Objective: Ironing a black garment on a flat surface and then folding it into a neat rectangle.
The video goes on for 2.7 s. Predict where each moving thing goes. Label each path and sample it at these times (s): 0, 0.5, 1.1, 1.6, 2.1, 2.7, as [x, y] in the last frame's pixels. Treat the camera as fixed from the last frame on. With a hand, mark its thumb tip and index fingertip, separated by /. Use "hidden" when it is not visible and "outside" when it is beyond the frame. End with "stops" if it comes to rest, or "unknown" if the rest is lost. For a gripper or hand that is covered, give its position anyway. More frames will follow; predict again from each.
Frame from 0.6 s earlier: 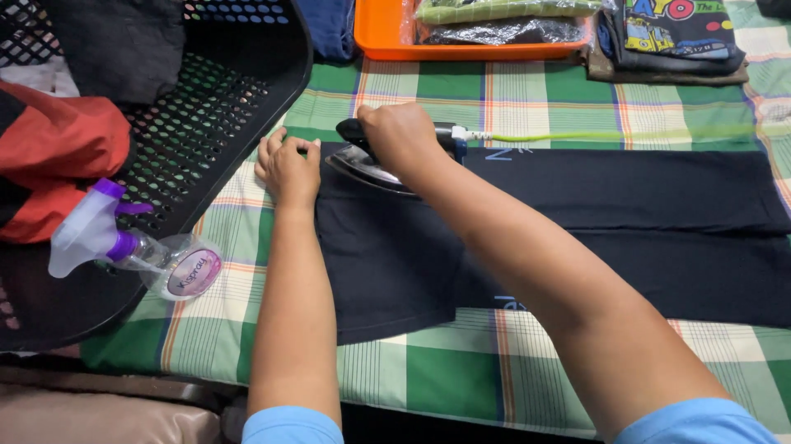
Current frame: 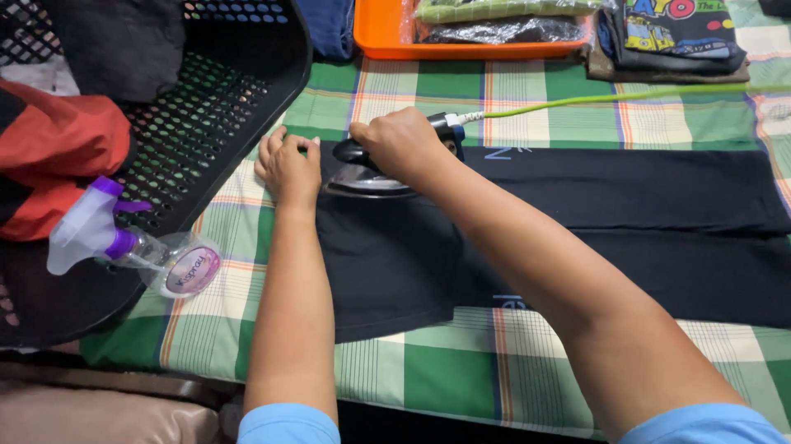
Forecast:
right hand: [376, 142]/[362, 133] [379, 145]/[368, 123] [381, 139]/[370, 129] [372, 148]/[362, 140] [366, 135]/[360, 136] [374, 120]/[368, 119]

